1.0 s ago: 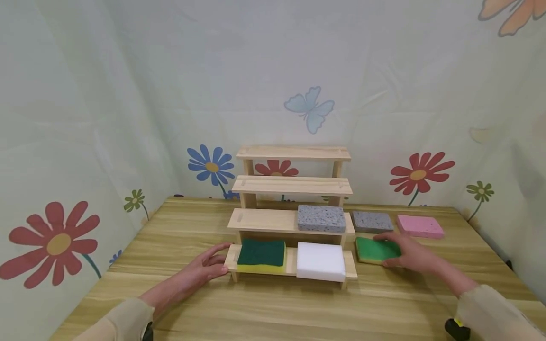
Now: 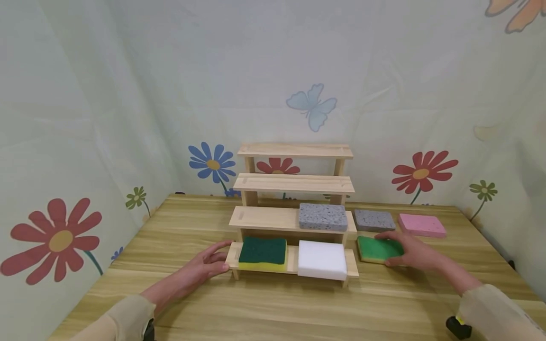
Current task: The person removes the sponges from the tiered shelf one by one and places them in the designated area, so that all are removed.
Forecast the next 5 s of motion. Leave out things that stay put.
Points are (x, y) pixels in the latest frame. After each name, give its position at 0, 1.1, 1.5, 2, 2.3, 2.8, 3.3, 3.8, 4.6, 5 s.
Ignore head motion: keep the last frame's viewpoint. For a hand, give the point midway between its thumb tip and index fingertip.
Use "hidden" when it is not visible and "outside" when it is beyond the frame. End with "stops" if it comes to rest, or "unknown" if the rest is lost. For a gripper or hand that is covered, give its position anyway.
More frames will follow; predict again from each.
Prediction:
right hand: (369, 247) (369, 247) (365, 239) (364, 219) (358, 213) (333, 214) (318, 212) (314, 214) stops

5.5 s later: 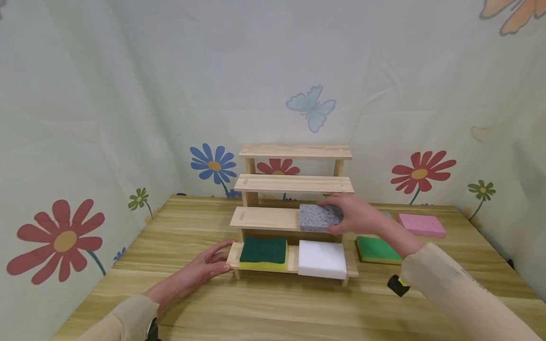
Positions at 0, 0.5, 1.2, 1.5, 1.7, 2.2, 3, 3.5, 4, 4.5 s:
gray speckled sponge: (322, 218) (330, 218) (352, 220) (368, 222) (379, 223) (408, 227) (434, 236) (436, 245) (435, 251) (436, 253)
right hand: (315, 216) (322, 217) (343, 220) (358, 222) (368, 224) (395, 228) (424, 235) (425, 242) (423, 249) (422, 248)

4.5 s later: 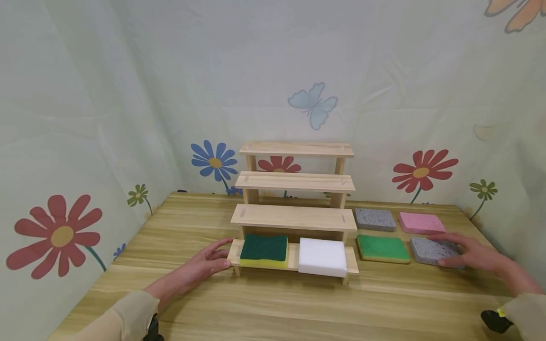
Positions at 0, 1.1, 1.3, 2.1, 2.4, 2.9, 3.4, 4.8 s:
right hand: (423, 247) (426, 248) (426, 247) (420, 238) (410, 228) (379, 221) (349, 219) (266, 238)

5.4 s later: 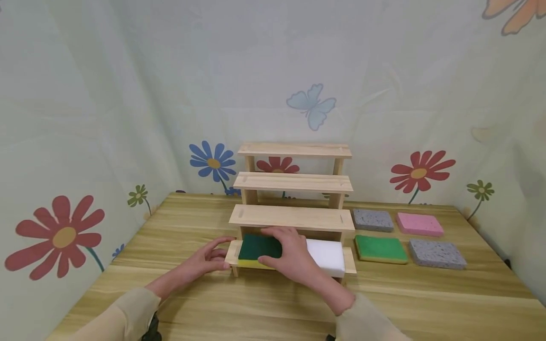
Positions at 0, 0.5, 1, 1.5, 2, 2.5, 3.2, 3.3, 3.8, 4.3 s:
dark green and yellow sponge: (262, 251) (261, 251) (261, 251) (261, 252) (263, 248) (266, 244) (287, 245) (293, 245) (327, 247) (363, 246)
right hand: (255, 242) (254, 243) (255, 246) (254, 248) (257, 243) (258, 240) (278, 243) (284, 243) (316, 244) (351, 239)

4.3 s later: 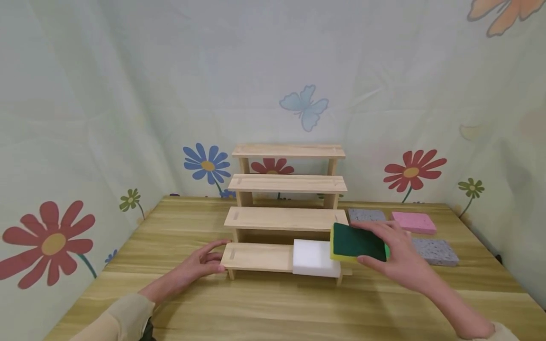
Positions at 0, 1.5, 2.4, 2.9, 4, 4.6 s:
dark green and yellow sponge: (358, 245) (385, 269) (386, 280) (387, 285) stops
right hand: (346, 238) (372, 266) (370, 276) (370, 281) stops

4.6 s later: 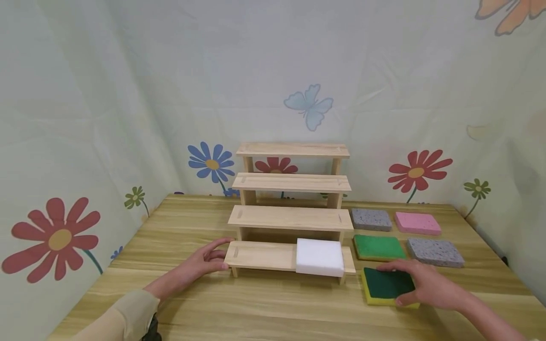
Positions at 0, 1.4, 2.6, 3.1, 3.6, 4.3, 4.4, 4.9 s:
white foam sponge: (320, 257) (320, 257) (320, 256) (320, 257) (319, 257) (322, 253) (325, 253) (345, 254)
right hand: (375, 283) (343, 254) (312, 248) (312, 252) (311, 253) (313, 250) (315, 250) (335, 252)

